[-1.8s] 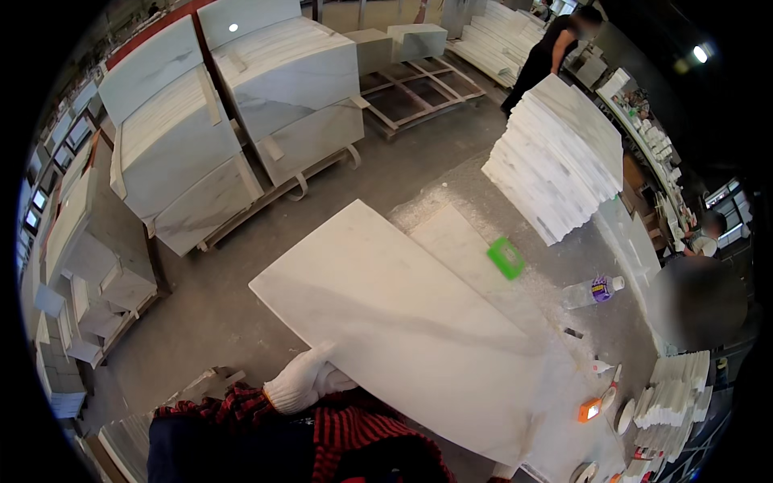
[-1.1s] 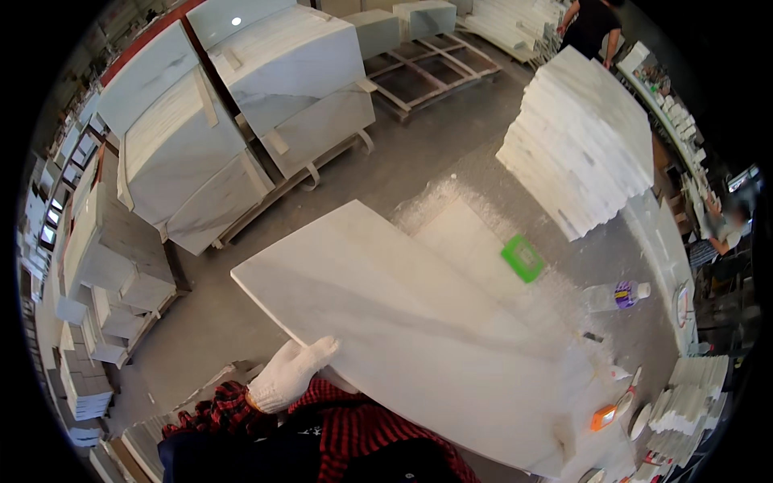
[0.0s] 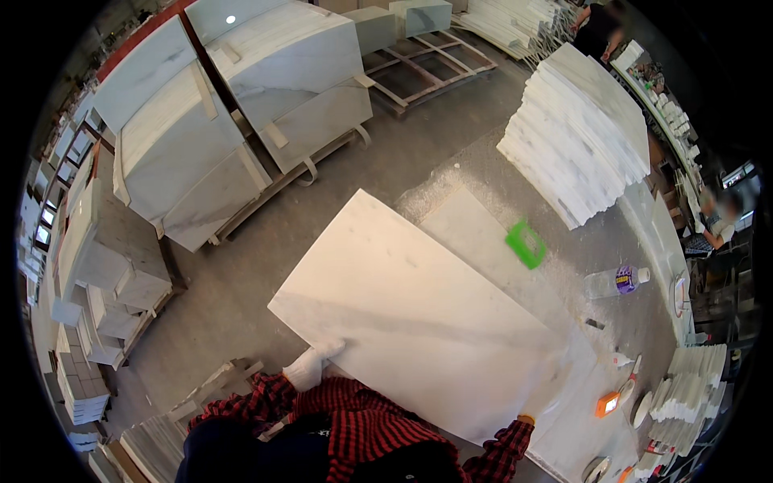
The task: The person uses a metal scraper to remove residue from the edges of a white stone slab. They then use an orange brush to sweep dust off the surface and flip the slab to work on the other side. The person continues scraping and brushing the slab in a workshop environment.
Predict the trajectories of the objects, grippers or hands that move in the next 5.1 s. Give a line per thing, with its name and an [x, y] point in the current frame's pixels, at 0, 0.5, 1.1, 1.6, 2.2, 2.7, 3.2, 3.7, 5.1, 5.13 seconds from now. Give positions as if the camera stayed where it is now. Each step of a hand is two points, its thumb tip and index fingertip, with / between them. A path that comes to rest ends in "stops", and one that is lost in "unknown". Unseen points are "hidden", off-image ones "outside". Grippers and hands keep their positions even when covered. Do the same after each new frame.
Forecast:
white marble slab: [411, 316] [430, 318] [437, 326] [450, 367] [497, 386] [507, 383] [503, 370] [517, 402] [511, 402] [510, 401]
left hand: [342, 342]/[352, 337] [286, 237]/[293, 239] [337, 242]/[322, 252] [344, 268]/[342, 266] [432, 335]/[413, 317] [466, 350]/[439, 333] [469, 345]/[443, 322] [498, 333]/[476, 288] [484, 290]/[488, 254] [483, 289]/[487, 253]
right hand: [548, 366]/[569, 363] [558, 364]/[560, 366] [562, 359]/[560, 357] [580, 434]/[575, 427] [591, 456]/[596, 452] [592, 448]/[600, 440] [592, 445]/[601, 437] [599, 443]/[598, 437] outside outside

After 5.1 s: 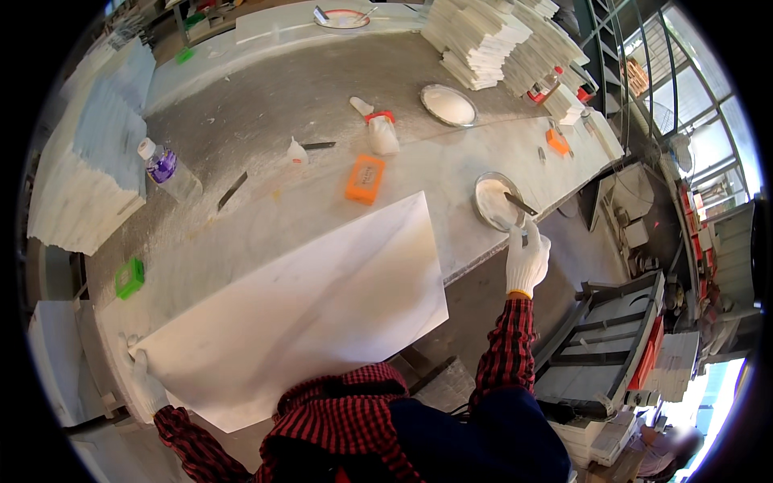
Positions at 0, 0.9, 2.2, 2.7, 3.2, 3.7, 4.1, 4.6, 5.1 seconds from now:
white marble slab: [314, 308] [302, 307] [230, 351] [201, 373] [194, 370] [192, 373] stops
flat metal scraper: [524, 237] [498, 207] [212, 213] [149, 316] [150, 329] [152, 331] [153, 329] [151, 332] [148, 334]
left hand: [140, 352]/[125, 332] [138, 354]/[124, 333] [153, 344]/[140, 321] [152, 349]/[135, 321] [155, 351]/[139, 328] [160, 355]/[142, 332] stops
right hand: [514, 230]/[528, 222] [516, 213]/[515, 210] [232, 211]/[231, 209] [153, 307]/[157, 304] [155, 318]/[157, 315] [158, 322]/[158, 316] [160, 322]/[159, 315] [155, 321]/[155, 315] [154, 325]/[152, 319]

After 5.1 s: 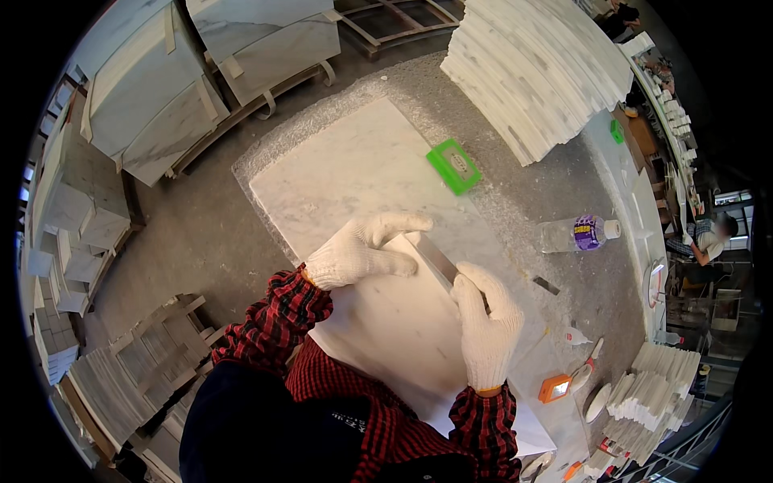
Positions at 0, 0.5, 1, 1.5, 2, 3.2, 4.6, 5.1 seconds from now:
white marble slab: [400, 332] [399, 331] [399, 332] [400, 334] [423, 352] [443, 374] [431, 348] [418, 343]
flat metal scraper: [437, 258] [435, 255] [433, 254] [433, 254] [566, 363] hidden hidden hidden
small white glue bottle: [575, 337] [575, 337] [575, 337] [575, 337] [575, 337] [575, 337] [539, 304] [481, 285]
left hand: [406, 275]/[425, 229] [407, 276]/[426, 229] [408, 275]/[426, 228] [409, 274]/[426, 226] [410, 265]/[428, 222] [335, 202]/[358, 182] [370, 237]/[379, 239] [375, 241]/[385, 244]
right hand: [464, 285]/[463, 272] [461, 282]/[461, 267] [462, 282]/[461, 267] [465, 286]/[466, 270] [562, 391]/[566, 380] [535, 469]/[533, 474] [548, 309]/[534, 293] [493, 295]/[486, 259]

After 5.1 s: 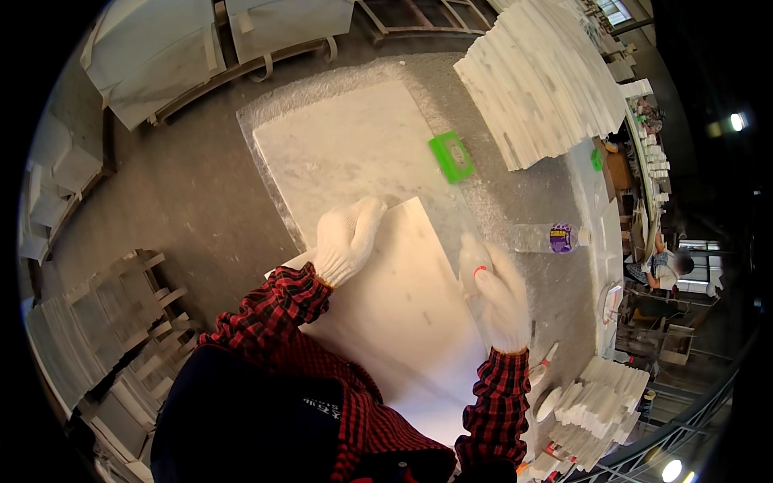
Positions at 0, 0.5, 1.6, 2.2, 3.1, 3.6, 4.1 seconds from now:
small white glue bottle: [473, 262] [459, 252] [457, 248] stops
left hand: [376, 208]/[381, 214] [376, 206]/[391, 200] unknown
right hand: [482, 273]/[475, 243] [473, 260]/[466, 243] stops

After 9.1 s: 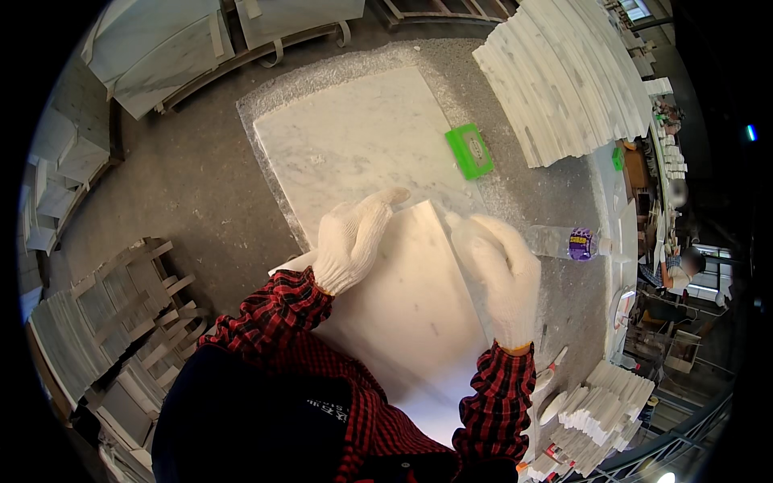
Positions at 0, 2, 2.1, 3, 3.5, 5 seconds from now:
white marble slab: [411, 316] [423, 343] [421, 342] [401, 340] [403, 342] [411, 313]
flat metal scraper: hidden hidden hidden [477, 458] [480, 450] [460, 235]
small white glue bottle: [464, 235] [515, 207] stops
left hand: [379, 207]/[391, 198] [361, 184]/[369, 165] [358, 181]/[364, 161] [355, 160]/[366, 145] [355, 160]/[370, 147] [363, 197]/[378, 187]
right hand: [481, 246]/[480, 224] [541, 367]/[548, 352] [542, 385]/[548, 373] [477, 465]/[476, 463] [481, 459]/[480, 455] [481, 254]/[470, 243]

